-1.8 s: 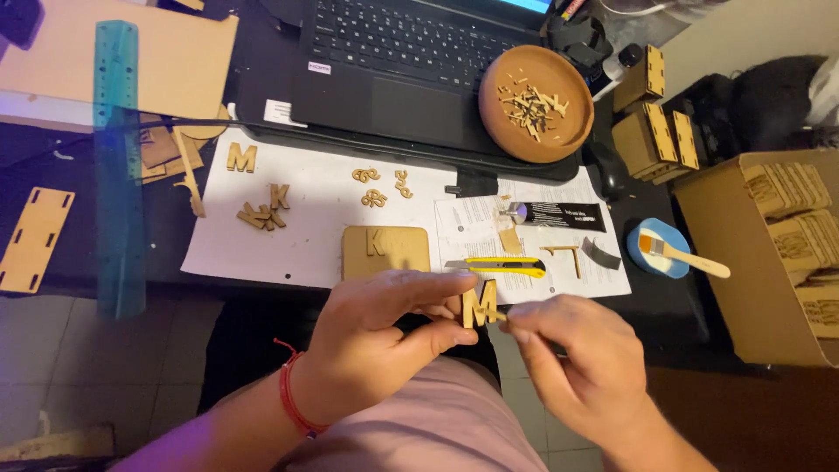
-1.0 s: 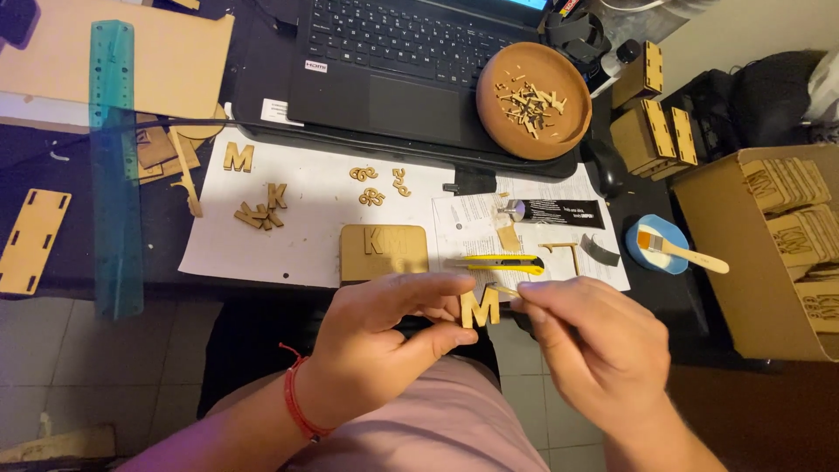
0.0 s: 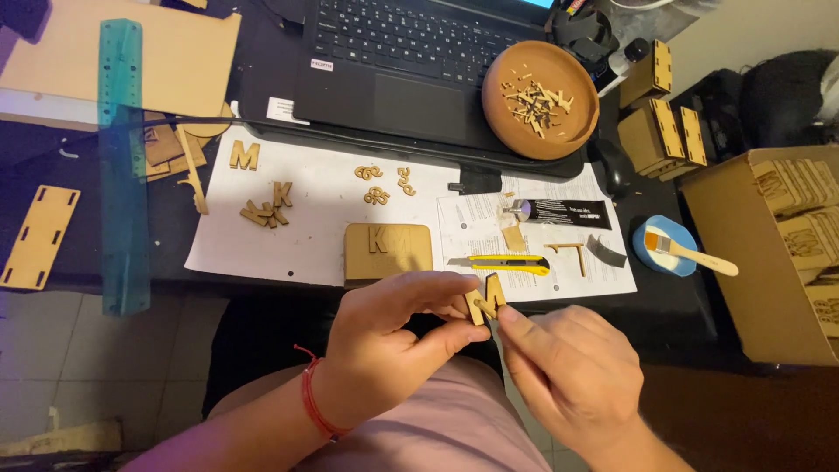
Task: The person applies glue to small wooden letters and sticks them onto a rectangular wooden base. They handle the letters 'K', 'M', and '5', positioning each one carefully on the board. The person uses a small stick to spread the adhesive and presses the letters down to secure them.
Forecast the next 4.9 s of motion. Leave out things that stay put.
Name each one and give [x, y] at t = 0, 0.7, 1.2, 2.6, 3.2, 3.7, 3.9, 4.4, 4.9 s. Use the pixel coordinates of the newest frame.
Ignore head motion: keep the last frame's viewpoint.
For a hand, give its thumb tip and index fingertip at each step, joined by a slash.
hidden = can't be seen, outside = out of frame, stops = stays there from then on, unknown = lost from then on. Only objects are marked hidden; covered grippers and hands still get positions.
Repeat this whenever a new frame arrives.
wooden letter M: [485, 300] [488, 304] [485, 301] [493, 310] [495, 311] [492, 308] [490, 309] [400, 276] [379, 275]
small wooden glue stick: [489, 309] [502, 318] [498, 324] [517, 318] [502, 315] [502, 318] [494, 329] [525, 240] [513, 224]
left hand: [484, 333]/[471, 283] [486, 331]/[473, 286] [478, 331]/[476, 274] [481, 337]/[484, 285] [486, 336]/[485, 290] [485, 336]/[482, 286] [483, 336]/[481, 290] [393, 301]/[386, 256] [373, 300]/[365, 256]
right hand: [505, 333]/[503, 312] [517, 332]/[518, 336] [524, 347]/[517, 319] [539, 338]/[536, 320] [523, 340]/[519, 318] [523, 343]/[521, 320] [515, 355]/[512, 330] [537, 259]/[531, 258] [521, 237]/[517, 240]

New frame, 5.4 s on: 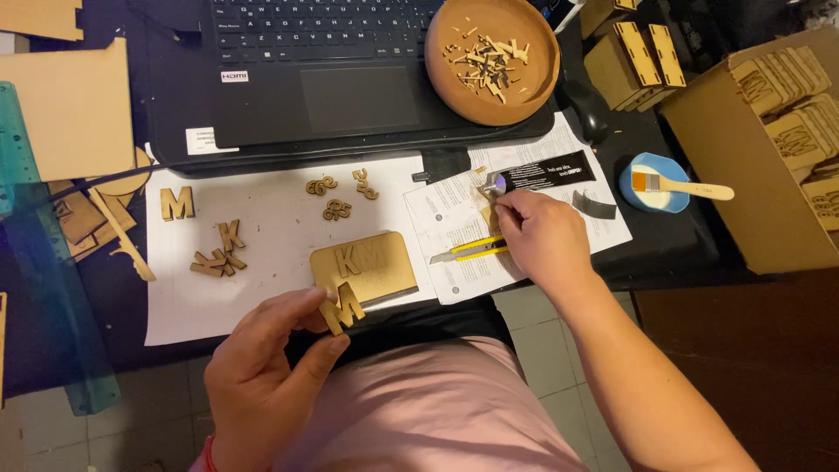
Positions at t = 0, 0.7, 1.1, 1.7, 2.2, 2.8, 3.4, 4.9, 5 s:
wooden letter M: [341, 309] [349, 308] [353, 308] [389, 304] [414, 313] [427, 328] [425, 333] [440, 350] [440, 350]
small wooden glue stick: [489, 197] [488, 200] [488, 196] [477, 257] [427, 324] [437, 321] [436, 361] [447, 333] [447, 344]
left hand: [342, 339]/[317, 292] [348, 338]/[325, 292] [351, 337]/[330, 289] [392, 329]/[374, 288] [415, 341]/[394, 289] [423, 351]/[407, 302] [428, 363]/[403, 310] [433, 368]/[418, 323] [435, 369]/[422, 324]
right hand: [504, 211]/[500, 210] [503, 209]/[498, 215] [507, 202]/[500, 220] [511, 262]/[508, 268] [455, 332]/[448, 321] [467, 343]/[462, 322] [480, 378]/[456, 352] [477, 346]/[476, 328] [477, 350]/[474, 332]

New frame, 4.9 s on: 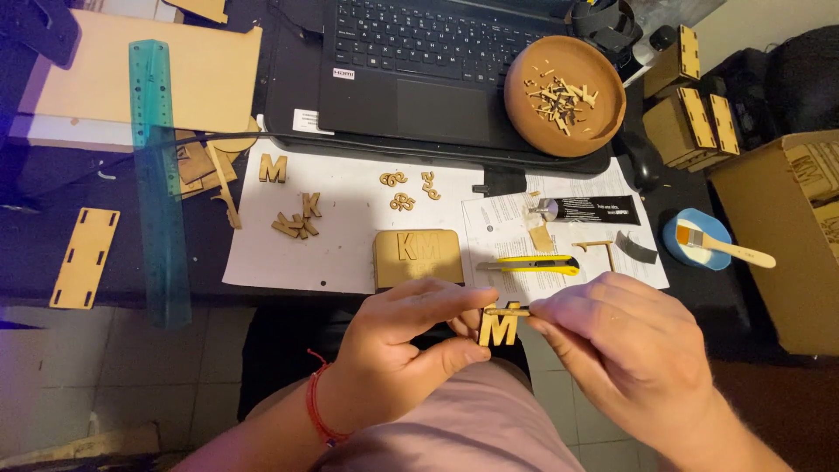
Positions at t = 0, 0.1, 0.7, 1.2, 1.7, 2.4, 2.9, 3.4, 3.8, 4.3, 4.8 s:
small wooden glue stick: [509, 312] [507, 322] [514, 313] [516, 309] [543, 314] [535, 347] [544, 338] [548, 331] [526, 338] stops
right hand: [535, 328]/[537, 311] [535, 331]/[535, 315] [539, 321]/[542, 306] [556, 324]/[544, 303] [573, 325]/[573, 310] [558, 357]/[563, 343] [566, 346]/[566, 332] [577, 331]/[566, 326] [552, 343]/[548, 330] [554, 339]/[557, 332] [555, 346]/[558, 334]

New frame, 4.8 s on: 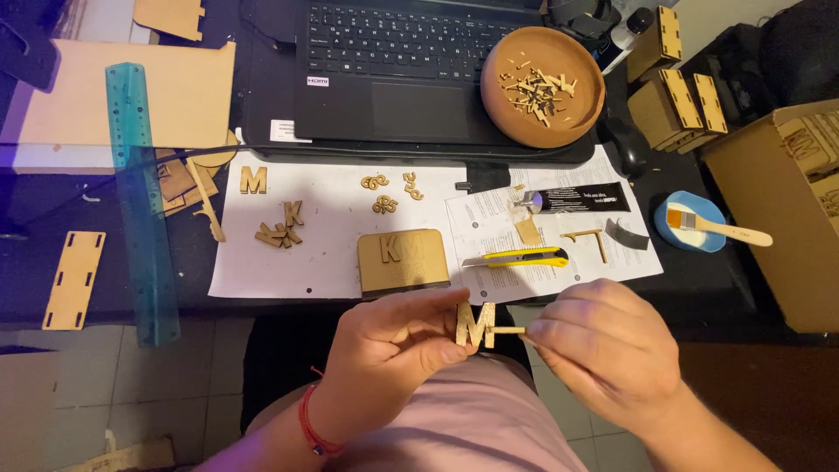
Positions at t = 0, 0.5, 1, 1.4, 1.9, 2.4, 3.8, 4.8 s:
wooden letter M: [476, 325] [475, 325] [473, 325] [208, 248] [395, 260] hidden [408, 208] [409, 225]
small wooden glue stick: [509, 330] [516, 341] [511, 337] [623, 276] [527, 234] [510, 264] [437, 299] [435, 302]
left hand: [466, 352]/[464, 295] [462, 353]/[464, 296] [461, 355]/[459, 296] [233, 281]/[206, 232] [396, 270]/[402, 238] [421, 252]/[412, 246] [398, 232]/[401, 226] [392, 240]/[401, 241]
right hand: [532, 341]/[535, 328] [542, 352]/[543, 339] [537, 351]/[533, 333] [602, 269]/[598, 260] [541, 239]/[538, 238] [523, 263]/[520, 267] [450, 287]/[448, 290] [448, 287]/[450, 296]

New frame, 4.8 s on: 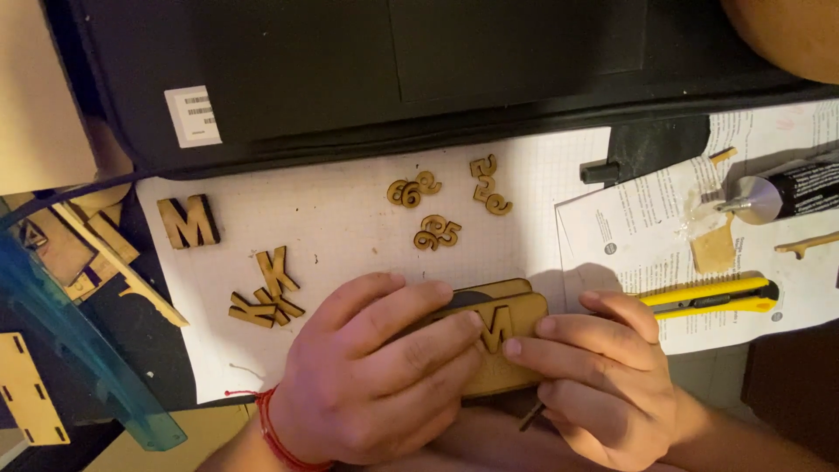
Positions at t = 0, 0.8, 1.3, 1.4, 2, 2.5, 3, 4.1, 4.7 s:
small wooden glue stick: [531, 417] [531, 418] [533, 420] [533, 423] [531, 442] [569, 445] [533, 430] [507, 426] [510, 433]
left hand: [463, 385]/[477, 356] [477, 381]/[480, 358] [480, 387]/[482, 360] [455, 397]/[476, 362] [479, 382]/[489, 354] [456, 411]/[469, 386] [474, 370]/[479, 366] [458, 363]/[459, 359] [454, 372]/[449, 364]
right hand: [556, 398]/[555, 395] [565, 407]/[554, 401] [555, 390]/[554, 403] [570, 406]/[562, 410] [538, 418]/[544, 418] [576, 418]/[568, 437] [564, 398]/[552, 416] [516, 427]/[536, 411] [526, 435]/[534, 415]

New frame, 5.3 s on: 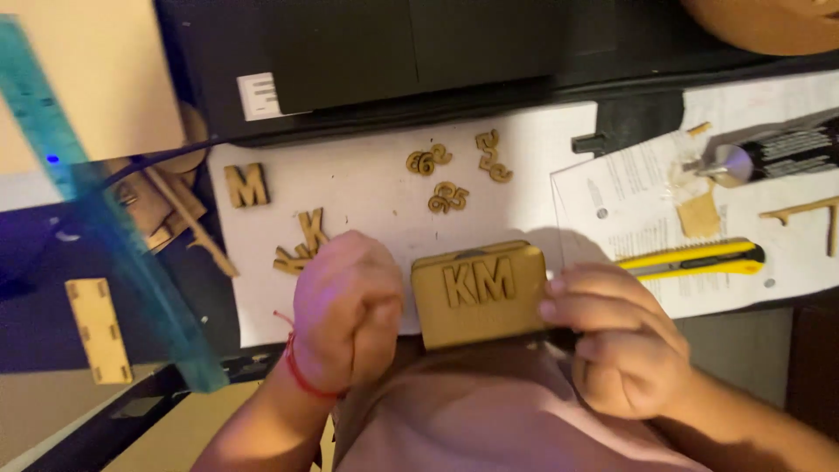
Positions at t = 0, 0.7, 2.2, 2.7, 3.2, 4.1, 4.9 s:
small wooden glue stick: hidden hidden [555, 341] [644, 270] [722, 209] outside [733, 205]
rectangular wooden base: [480, 298] [490, 316] stops
small wooden number 5: [419, 163] [419, 163] [419, 163] [427, 166] [399, 185] [387, 260] [394, 259]
left hand: [381, 283]/[396, 302] [319, 358]/[323, 358] [437, 349]/[470, 289] [429, 185]/[438, 170] [400, 209]/[406, 181] [385, 274]/[404, 254] [389, 276]/[400, 257]
right hand: [590, 357]/[586, 354] [617, 361]/[602, 343] [577, 342]/[564, 333] [804, 290]/[799, 294] [750, 239]/[735, 207] outside [753, 243]/[752, 219]

